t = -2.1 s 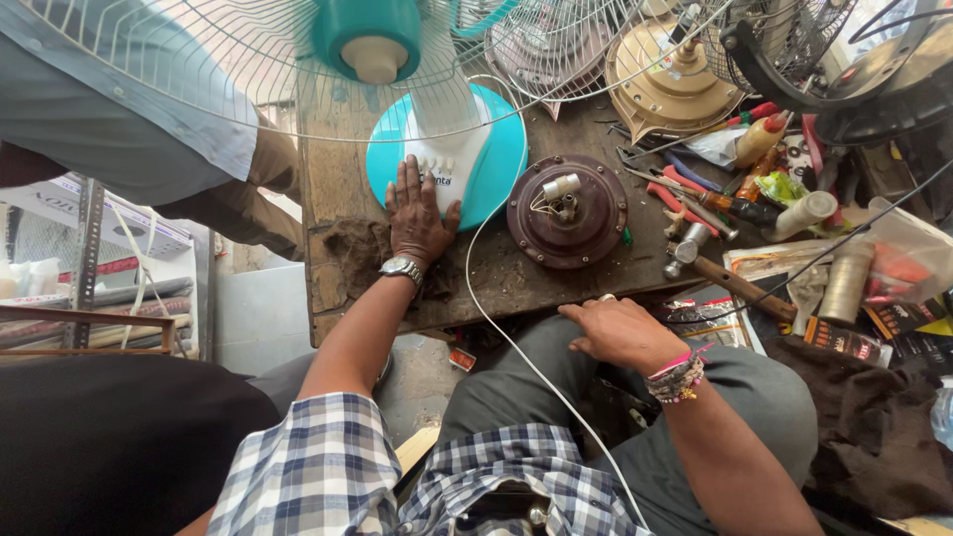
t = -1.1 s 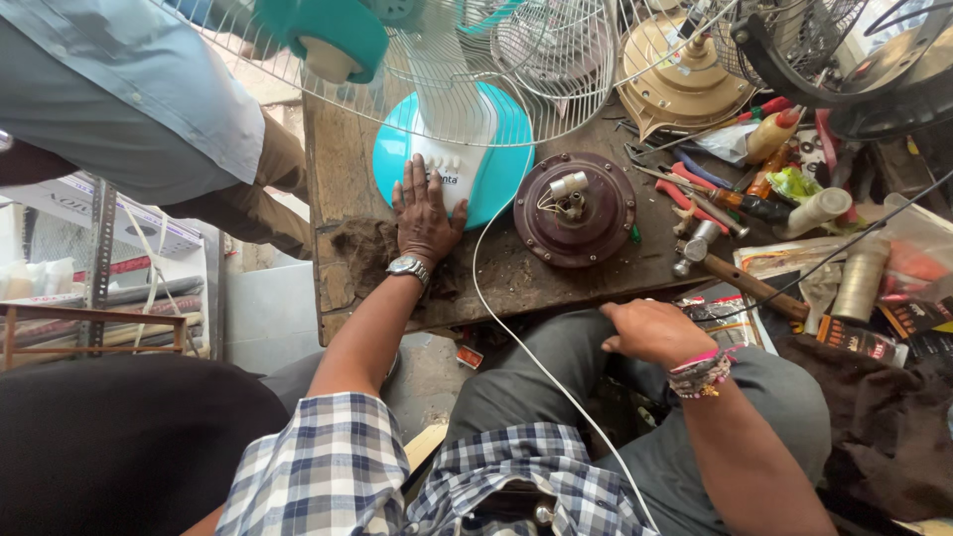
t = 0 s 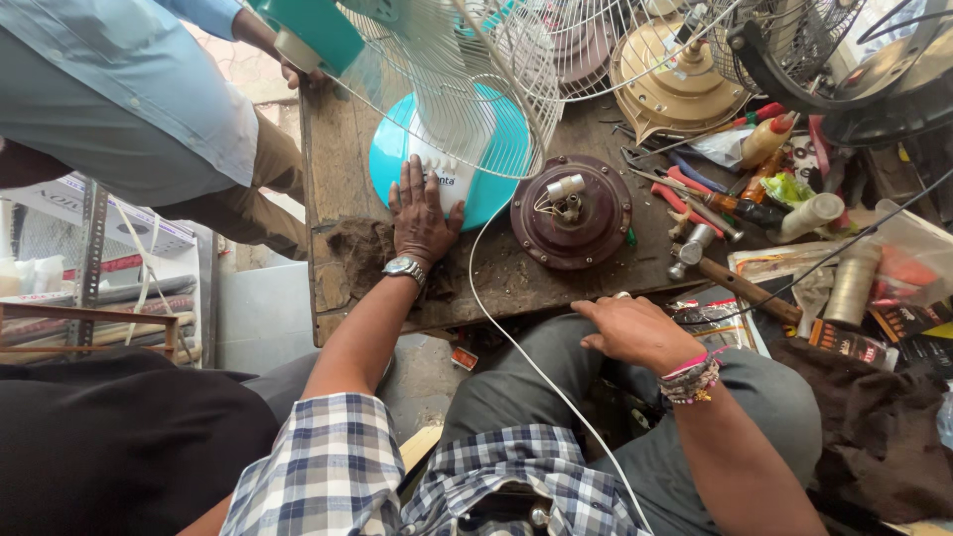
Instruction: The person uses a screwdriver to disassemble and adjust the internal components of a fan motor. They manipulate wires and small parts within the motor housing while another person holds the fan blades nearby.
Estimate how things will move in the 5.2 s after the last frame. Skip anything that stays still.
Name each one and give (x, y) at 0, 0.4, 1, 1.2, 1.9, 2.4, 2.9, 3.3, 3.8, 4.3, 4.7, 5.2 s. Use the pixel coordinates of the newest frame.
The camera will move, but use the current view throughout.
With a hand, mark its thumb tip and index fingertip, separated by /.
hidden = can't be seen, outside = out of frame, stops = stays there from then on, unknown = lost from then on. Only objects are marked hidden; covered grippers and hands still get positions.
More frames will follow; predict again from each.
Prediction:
right hand: (588, 345)/(579, 304) (588, 345)/(579, 302) (587, 346)/(577, 304) (585, 346)/(578, 304) (588, 345)/(578, 303) (589, 346)/(579, 304) (575, 332)/(564, 285) (580, 336)/(570, 295) (582, 341)/(571, 300) (552, 318)/(562, 250) (558, 318)/(569, 252) (572, 301)/(589, 237)

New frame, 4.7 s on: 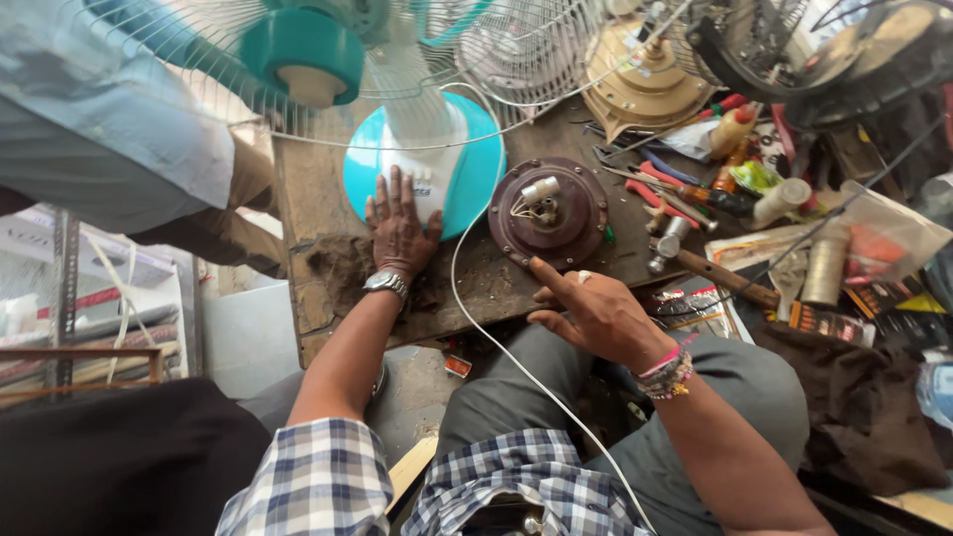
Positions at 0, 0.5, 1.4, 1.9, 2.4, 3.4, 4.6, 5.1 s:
white power cord with plug: (517, 365) (517, 365) (517, 365) (517, 365) (562, 391) (512, 377) (404, 322) (404, 322)
left hand: (437, 214)/(405, 175) (439, 209)/(402, 167) (445, 193)/(410, 149) (475, 214)/(440, 175) (458, 220)/(423, 186) (591, 491)/(620, 450) (437, 227)/(412, 211) (564, 217)/(546, 190)
right hand: (536, 321)/(540, 255) (547, 303)/(557, 240) outside (855, 532)/(868, 508) (874, 506)/(880, 470) (616, 488)/(600, 468) (628, 332)/(622, 315) (612, 318)/(609, 306)

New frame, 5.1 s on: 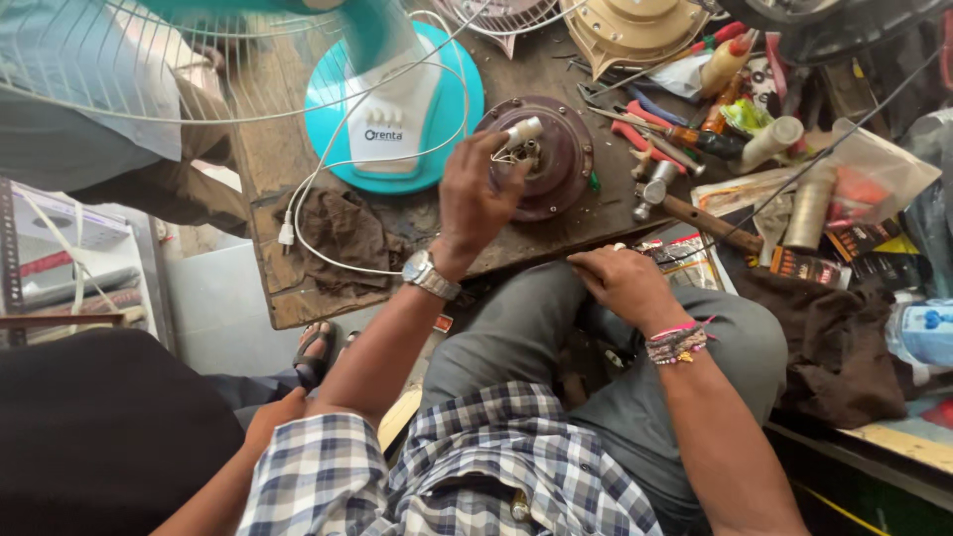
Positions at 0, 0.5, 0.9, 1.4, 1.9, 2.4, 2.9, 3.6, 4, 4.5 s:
maroon ceiling fan motor: (536, 158) (536, 158) (542, 163) (537, 164) (561, 181) (537, 164) (545, 172) (561, 163) (555, 174) (555, 181)
green-handled screwdriver: (593, 180) (593, 180) (593, 180) (593, 180) (593, 180) (593, 180) (595, 173) (611, 175) (628, 125) (594, 143)
left hand: (526, 162)/(505, 131) (555, 175)/(549, 94) (552, 174)/(554, 123) (553, 144)/(531, 140) (535, 133)/(530, 148) (486, 159)/(508, 170) (488, 181)/(503, 180) (511, 135)/(520, 136) (518, 126)/(526, 135) (528, 131)/(536, 135)
right hand: (578, 273)/(575, 260) (579, 273)/(577, 261) (580, 252)/(581, 238) (567, 217)/(572, 204) (607, 193)/(622, 156) (593, 193)/(605, 168) (601, 182)/(607, 176) (612, 184)/(616, 173) (614, 131)/(632, 115) (575, 148)/(588, 137)

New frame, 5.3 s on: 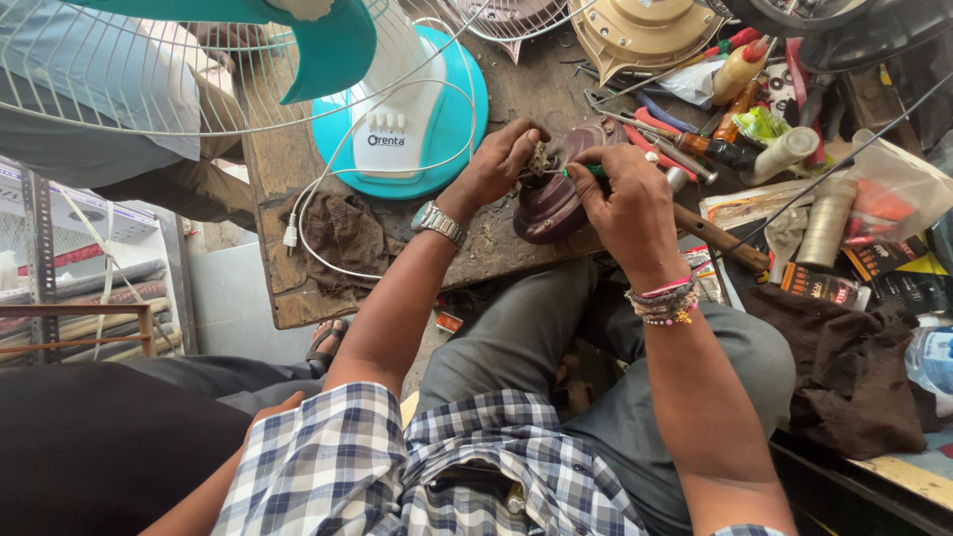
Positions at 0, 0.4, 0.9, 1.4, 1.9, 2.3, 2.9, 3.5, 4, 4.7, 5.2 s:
green-handled screwdriver: (578, 171) (571, 174) (549, 179) (546, 181) (554, 178) (562, 176) (574, 172) (585, 174) (582, 174) hidden hidden
right hand: (570, 167)/(582, 158) (572, 176)/(577, 160) (553, 183)/(562, 161) (557, 182)/(563, 168) (554, 186)/(563, 171) (558, 183)/(555, 163) (582, 179)/(588, 164) (574, 173)/(584, 170) (571, 172)/(580, 172) (552, 191)/(560, 179) (565, 197)/(558, 170)

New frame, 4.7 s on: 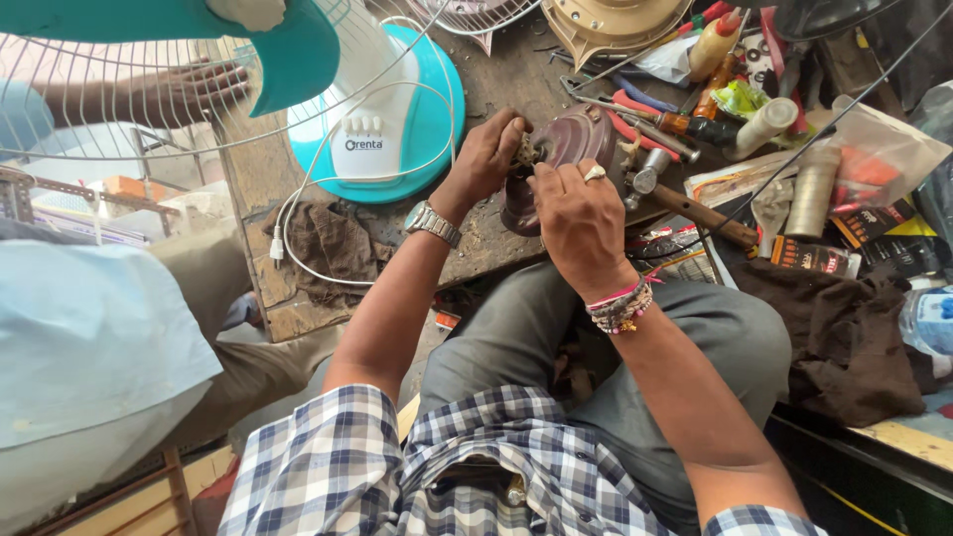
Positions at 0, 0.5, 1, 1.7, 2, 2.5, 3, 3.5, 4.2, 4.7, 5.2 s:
green-handled screwdriver: hidden hidden hidden (567, 161) (584, 161) (564, 166) (558, 165) (555, 163) (546, 163) hidden hidden
right hand: (532, 181)/(539, 168) (546, 186)/(536, 159) (541, 179)/(534, 130) (558, 170)/(561, 152) (580, 158)/(587, 153) (565, 158)/(574, 158) (558, 147)/(571, 154) (556, 144)/(573, 156) (553, 176)/(546, 155) (557, 173)/(542, 143) (552, 173)/(541, 158)

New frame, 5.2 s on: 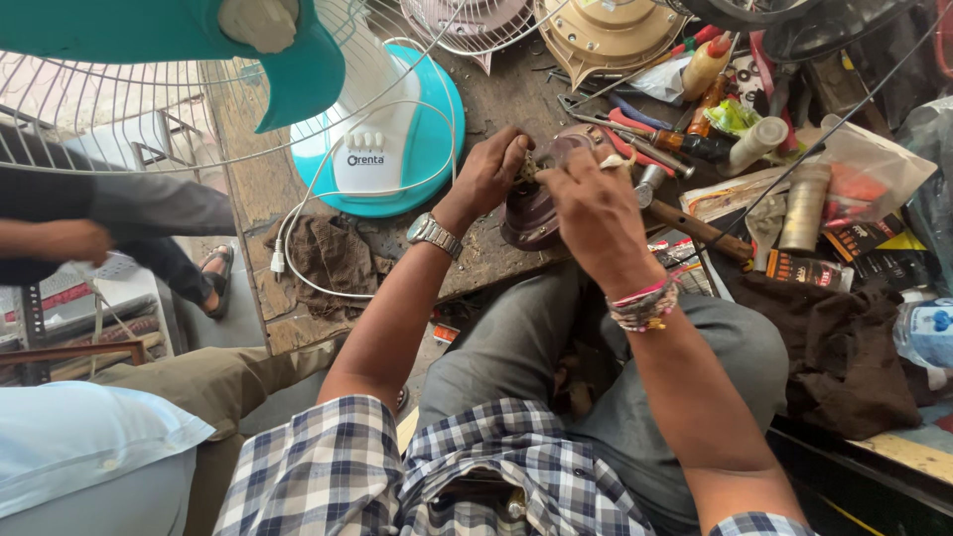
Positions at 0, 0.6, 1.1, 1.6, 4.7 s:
maroon ceiling fan motor: (552, 188) (537, 199) (519, 177) stops
green-handled screwdriver: hidden (676, 148) (647, 163) (646, 176) hidden
left hand: (524, 140)/(526, 146) (542, 163)/(532, 158) (501, 185)/(479, 129) (462, 246)/(424, 198) (467, 258)/(440, 215)
right hand: (553, 186)/(541, 172) (674, 141)/(679, 134) (649, 174)/(647, 160) (638, 184)/(645, 168) unknown

